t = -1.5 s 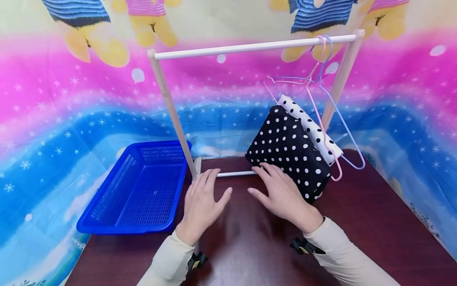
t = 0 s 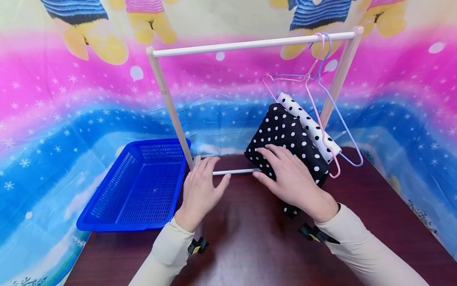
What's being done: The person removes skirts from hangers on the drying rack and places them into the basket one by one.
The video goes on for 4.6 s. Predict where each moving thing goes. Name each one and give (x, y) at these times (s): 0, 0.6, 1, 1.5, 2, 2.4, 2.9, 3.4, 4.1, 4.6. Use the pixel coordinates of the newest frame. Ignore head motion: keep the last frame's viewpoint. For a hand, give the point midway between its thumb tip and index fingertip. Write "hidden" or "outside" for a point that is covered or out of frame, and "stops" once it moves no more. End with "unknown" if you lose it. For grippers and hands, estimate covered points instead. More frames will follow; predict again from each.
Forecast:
black polka-dot skirt: (287, 140) (287, 140) (287, 140) (287, 140) (287, 140) (287, 140) (287, 140) (287, 140) (287, 140) (293, 157)
left hand: (227, 166) (227, 163) (228, 163) (228, 164) (231, 161) (234, 159) (239, 156) (242, 153) stops
right hand: (258, 161) (268, 150) (278, 142) (293, 127) (306, 121) (311, 119) (313, 118) (315, 116) (317, 112) (318, 111)

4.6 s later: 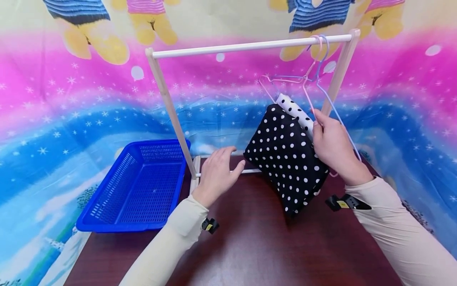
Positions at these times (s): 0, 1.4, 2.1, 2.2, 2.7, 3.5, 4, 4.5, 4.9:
black polka-dot skirt: (285, 156) (279, 154) (278, 154) (278, 155) (272, 157) (269, 155) (268, 155) (263, 155) (260, 156)
pink wire hanger: (305, 79) (291, 81) (289, 81) (287, 81) (281, 82) (274, 83) (271, 82) (266, 83) (262, 83)
left hand: (242, 155) (240, 164) (240, 165) (240, 166) (239, 167) (240, 168) (240, 169) (239, 171) (238, 172)
right hand: (315, 112) (305, 114) (303, 114) (302, 114) (296, 113) (289, 114) (287, 114) (283, 114) (280, 115)

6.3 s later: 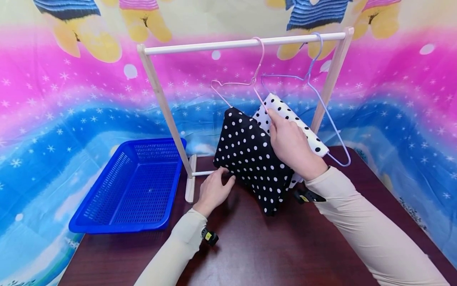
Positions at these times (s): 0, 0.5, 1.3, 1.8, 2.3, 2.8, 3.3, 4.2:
left hand: (234, 173) (236, 176) (237, 179) (242, 181) (242, 178) (240, 177) (240, 176) (230, 174)

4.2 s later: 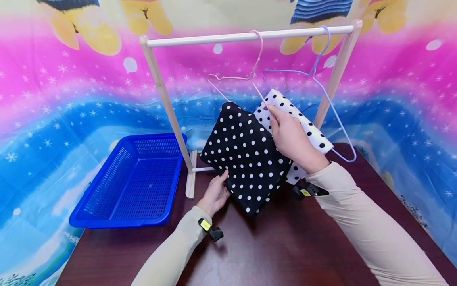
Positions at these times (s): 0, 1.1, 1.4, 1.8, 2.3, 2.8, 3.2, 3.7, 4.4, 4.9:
left hand: (231, 170) (223, 172) (223, 172) (223, 173) (222, 174) (223, 173) (220, 174) (218, 176) (213, 176) (211, 176)
right hand: (271, 108) (272, 108) (271, 112) (275, 120) (273, 116) (277, 119) (280, 121) stops

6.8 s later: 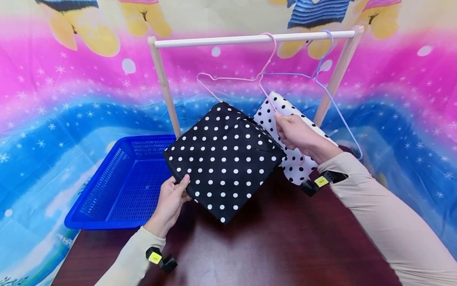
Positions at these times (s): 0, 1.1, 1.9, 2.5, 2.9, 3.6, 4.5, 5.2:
black polka-dot skirt: (224, 159) (220, 159) (217, 160) (215, 160) (214, 159) (213, 160) stops
left hand: (191, 175) (184, 175) (179, 175) (174, 176) (173, 175) (171, 175) (167, 175) (164, 177)

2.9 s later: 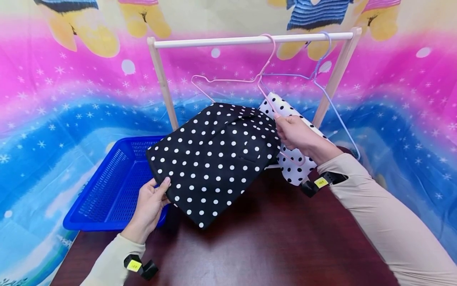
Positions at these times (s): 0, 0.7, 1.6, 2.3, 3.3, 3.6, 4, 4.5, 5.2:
black polka-dot skirt: (213, 160) (212, 161) (209, 161) (209, 162) (207, 161) (206, 161) (204, 160) (202, 160) (199, 160)
left hand: (172, 176) (170, 176) (166, 176) (163, 178) (159, 177) (156, 175) (152, 174) (149, 170) (142, 167)

